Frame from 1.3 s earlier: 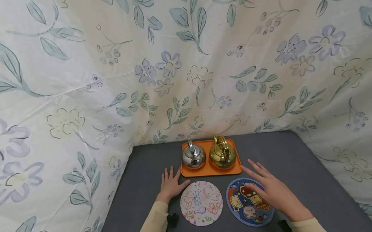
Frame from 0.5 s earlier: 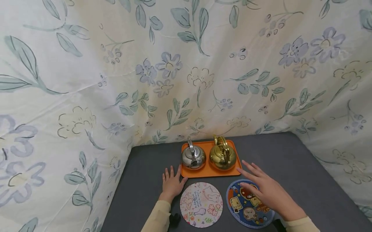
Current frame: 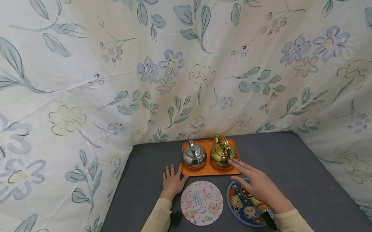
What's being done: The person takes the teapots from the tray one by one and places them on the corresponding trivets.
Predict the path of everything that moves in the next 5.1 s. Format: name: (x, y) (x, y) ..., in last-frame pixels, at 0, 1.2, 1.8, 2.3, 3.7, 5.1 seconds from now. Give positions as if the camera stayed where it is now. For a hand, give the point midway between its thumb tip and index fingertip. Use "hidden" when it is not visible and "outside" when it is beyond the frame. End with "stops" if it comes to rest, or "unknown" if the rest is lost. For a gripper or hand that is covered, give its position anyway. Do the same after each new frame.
right hand: (232, 171) (220, 164) (215, 165) (212, 157) (203, 151) (193, 146)

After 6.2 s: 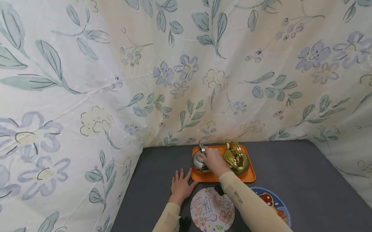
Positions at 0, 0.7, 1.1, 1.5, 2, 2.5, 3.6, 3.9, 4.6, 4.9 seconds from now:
silver teapot: (201, 160) (202, 158) (202, 159) (200, 161) (201, 160) (204, 160) (206, 170) (209, 171) (209, 181) (209, 185)
right hand: (202, 156) (205, 153) (205, 153) (205, 154) (206, 153) (209, 153) (212, 165) (215, 167) (216, 175) (216, 179)

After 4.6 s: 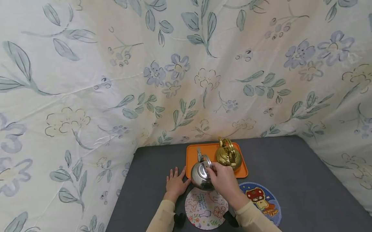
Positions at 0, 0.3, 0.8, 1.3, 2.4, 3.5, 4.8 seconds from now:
silver teapot: (202, 175) (203, 179) (203, 183) (203, 188) (203, 195) (203, 198) (206, 197)
right hand: (209, 170) (209, 173) (209, 179) (209, 186) (208, 188) (204, 192) (212, 172)

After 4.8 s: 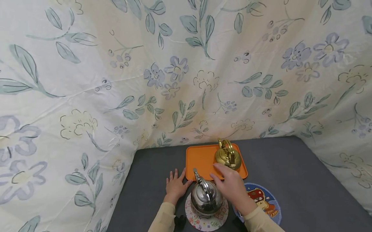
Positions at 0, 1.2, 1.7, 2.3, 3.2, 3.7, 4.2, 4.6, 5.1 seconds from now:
right hand: (213, 171) (222, 151) (226, 147) (229, 146) (231, 149) (233, 147) stops

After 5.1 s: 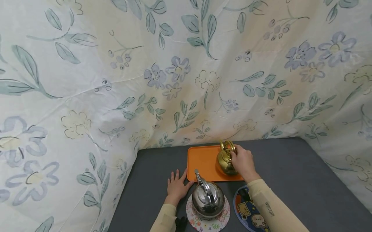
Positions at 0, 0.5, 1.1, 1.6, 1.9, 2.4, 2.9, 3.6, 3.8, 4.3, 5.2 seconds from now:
gold teapot: (228, 160) (230, 157) (230, 159) (231, 162) (233, 163) (235, 163) (236, 166) (239, 178) (240, 180) (245, 180) (248, 190)
right hand: (234, 148) (236, 145) (237, 148) (239, 151) (240, 152) (243, 153) (245, 157) (249, 169) (251, 170) (256, 172) (260, 184)

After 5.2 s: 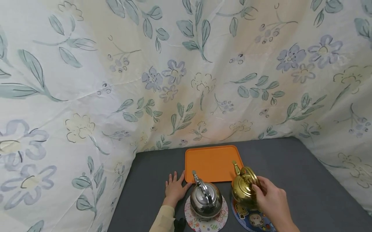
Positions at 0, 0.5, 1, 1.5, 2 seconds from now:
gold teapot: (246, 189) (247, 192) (250, 192) (249, 196) (247, 197)
right hand: (257, 183) (258, 185) (262, 187) (261, 191) (260, 191)

